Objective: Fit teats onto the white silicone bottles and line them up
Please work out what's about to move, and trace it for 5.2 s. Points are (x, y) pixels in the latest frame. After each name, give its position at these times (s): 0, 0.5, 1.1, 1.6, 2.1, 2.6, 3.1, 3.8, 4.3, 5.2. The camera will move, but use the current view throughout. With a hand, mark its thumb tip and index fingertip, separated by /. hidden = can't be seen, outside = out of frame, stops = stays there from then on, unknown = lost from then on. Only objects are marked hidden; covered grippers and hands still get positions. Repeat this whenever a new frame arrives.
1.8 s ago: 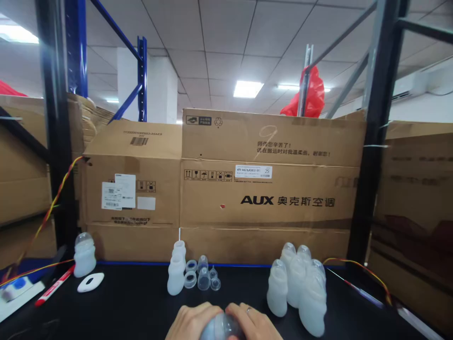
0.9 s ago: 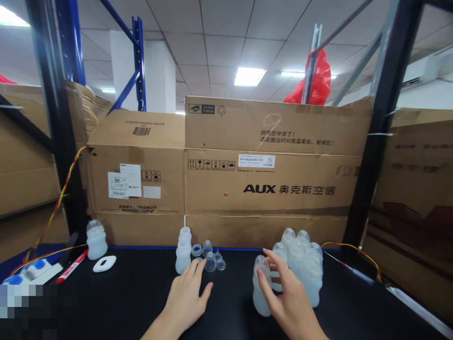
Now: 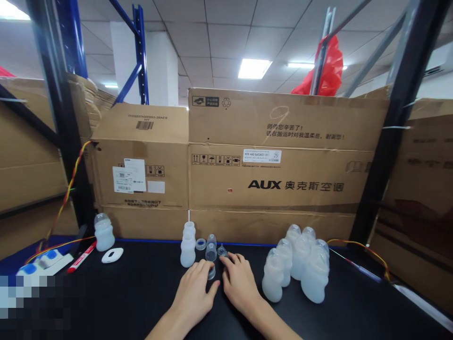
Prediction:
white silicone baby bottle: (188, 250) (188, 250) (188, 250) (188, 250) (188, 250) (188, 250) (188, 250) (188, 250) (189, 249) (220, 286)
translucent screw ring: (211, 271) (220, 268) (238, 278) (241, 285) (233, 285) (230, 289) (230, 302) (222, 296) (239, 268) (232, 276)
clear silicone teat: (224, 257) (238, 276) (238, 276) (236, 275) (232, 274) (228, 277) (229, 290) (224, 284) (237, 264) (235, 273)
left hand: (213, 281)/(218, 270) (220, 260)/(228, 264) (238, 281)/(242, 269) (243, 302)/(240, 274) (230, 288)/(233, 275) (225, 291)/(226, 286) (226, 297)/(227, 298) (224, 298)/(220, 291) (207, 259)/(195, 245) (230, 291)/(232, 275)
right hand: (230, 273)/(219, 260) (238, 272)/(235, 272) (237, 278)/(236, 282) (239, 281)/(243, 287) (231, 280)/(234, 284) (233, 293)/(230, 290) (232, 309)/(229, 291) (220, 304)/(225, 270) (238, 273)/(240, 257) (232, 283)/(230, 264)

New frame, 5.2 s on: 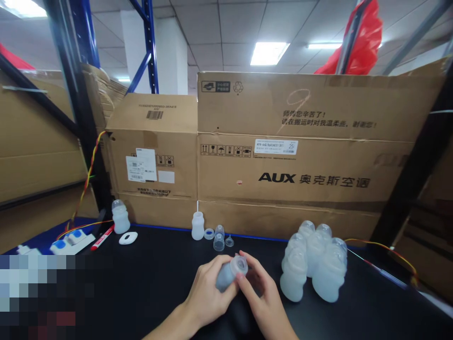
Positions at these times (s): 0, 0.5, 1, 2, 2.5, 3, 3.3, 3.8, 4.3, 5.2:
white silicone baby bottle: (226, 275) (220, 273) (221, 276) (223, 281) (225, 277) (229, 283) (225, 276) (232, 284) (230, 272) (213, 268)
translucent screw ring: (239, 266) (235, 264) (237, 267) (240, 275) (240, 274) (245, 281) (243, 284) (249, 286) (244, 273) hidden
clear silicone teat: (242, 263) (241, 262) (243, 266) (248, 274) (251, 272) (255, 282) (257, 285) (260, 290) (251, 273) hidden
clear bottle cap: (219, 243) (219, 243) (219, 243) (219, 243) (219, 243) (219, 243) (219, 243) (219, 243) (219, 243) (238, 254)
right hand: (238, 273)/(237, 255) (237, 273)/(236, 263) (248, 272)/(251, 240) (240, 284)/(239, 271) (243, 283)/(241, 257) (236, 283)/(244, 285) (239, 267)/(254, 298) (241, 280)/(255, 294) (253, 258)/(245, 287) (241, 257)/(240, 246)

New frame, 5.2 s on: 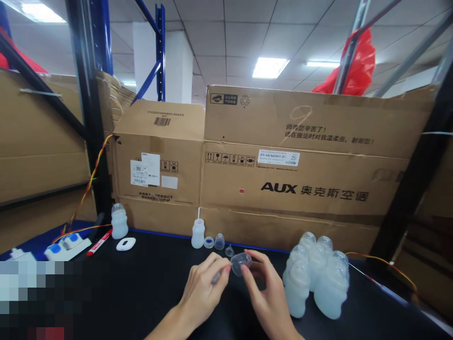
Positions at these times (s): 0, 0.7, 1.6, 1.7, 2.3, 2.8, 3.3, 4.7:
white silicone baby bottle: (215, 278) (216, 285) (223, 291) (222, 291) (241, 289) (268, 266) (272, 269) (272, 269)
clear bottle cap: (241, 263) (240, 270) (232, 284) (233, 284) (246, 269) (271, 251) stops
translucent screw ring: (209, 242) (209, 242) (209, 242) (209, 242) (209, 242) (209, 242) (209, 254) (247, 279)
clear silicone teat: (229, 250) (229, 250) (229, 250) (229, 250) (229, 250) (229, 250) (230, 251) (242, 270)
left hand: (227, 267)/(234, 270) (227, 276)/(236, 279) (227, 295)/(224, 243) (227, 296)/(225, 243) (237, 275)/(244, 263) (217, 260)/(221, 250) (210, 263)/(214, 257) (244, 279)/(246, 269)
right hand: (244, 267)/(243, 255) (249, 275)/(245, 263) (238, 290)/(229, 278) (236, 290)/(231, 277) (247, 273)/(249, 256) (264, 262)/(259, 244) (230, 261)/(224, 247) (246, 277)/(250, 285)

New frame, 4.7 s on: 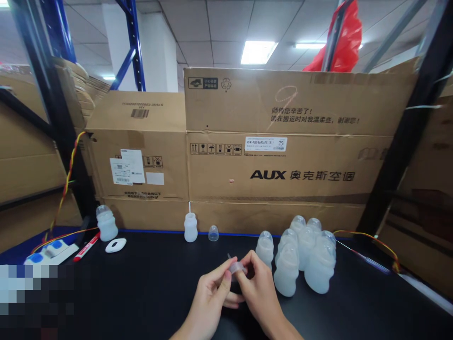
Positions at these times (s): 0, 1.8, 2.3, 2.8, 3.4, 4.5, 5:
white silicone baby bottle: (190, 228) (190, 228) (188, 227) (200, 244) (216, 274) (220, 285) (224, 288)
translucent screw ring: (236, 268) hidden hidden (226, 265) (223, 266) (227, 282) (228, 287)
clear silicone teat: (231, 260) hidden hidden (227, 261) (228, 261) (240, 279) (244, 283)

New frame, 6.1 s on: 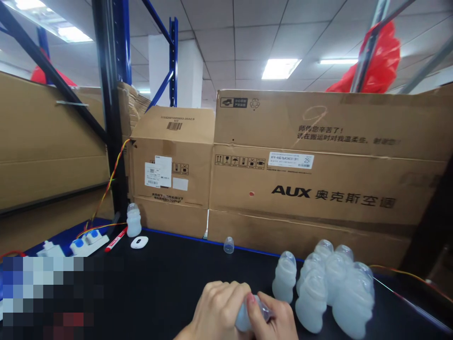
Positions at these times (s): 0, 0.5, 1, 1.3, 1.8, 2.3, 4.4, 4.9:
white silicone baby bottle: (311, 300) (311, 300) (311, 300) (311, 300) (311, 300) (311, 300) hidden (318, 275)
white silicone baby bottle: (284, 280) (284, 280) (284, 280) (284, 280) (284, 280) (284, 280) (288, 256) (277, 250)
white silicone baby bottle: (244, 316) (242, 284) (264, 299) (254, 297) (254, 300) (256, 304) (302, 273) (290, 257)
translucent screw ring: (256, 310) (258, 279) (256, 274) (243, 283) hidden hidden hidden hidden
clear silicone teat: (265, 313) (262, 278) (252, 262) (237, 274) hidden hidden hidden hidden
clear bottle cap: (229, 245) (229, 245) (227, 252) (231, 266) (239, 276) (246, 271) hidden hidden
bunch of capped white bottles: (339, 281) (339, 281) (339, 281) (339, 281) (339, 281) (339, 281) (318, 252) (309, 250)
left hand: (243, 306)/(247, 304) (238, 268)/(241, 259) (235, 257)/(229, 247) (235, 266)/(234, 255) (247, 292)/(245, 269) (255, 294)/(253, 269) (320, 307)/(271, 243) (284, 270)/(266, 239)
right hand: (245, 292)/(261, 326) (252, 277)/(259, 285) (253, 276)/(247, 272) (241, 296)/(243, 275) (234, 306)/(246, 266) (257, 281)/(253, 261) unknown

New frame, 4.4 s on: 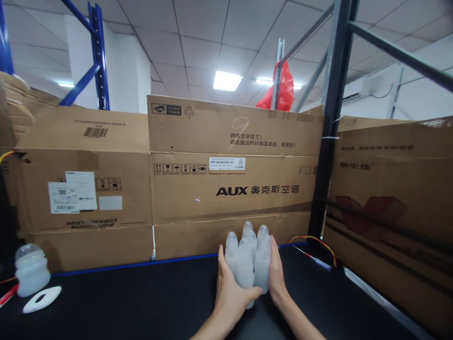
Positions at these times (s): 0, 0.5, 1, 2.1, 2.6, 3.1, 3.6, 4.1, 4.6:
white silicone baby bottle: hidden (258, 263) (259, 265) (276, 258) (281, 246) (273, 240) (273, 237) stops
white silicone baby bottle: (231, 255) (224, 253) (213, 255) (214, 245) stops
white silicone baby bottle: (244, 267) (235, 255) (233, 261) (233, 261) (226, 262) (200, 255) (200, 248) (200, 251) (197, 311)
left hand: (257, 293)/(219, 247) (231, 269)/(216, 244) (218, 266)/(209, 260) (222, 261)/(214, 255) (223, 280)/(219, 274) (198, 267)/(198, 262) (200, 259)/(198, 258) (200, 263)/(197, 262) unknown

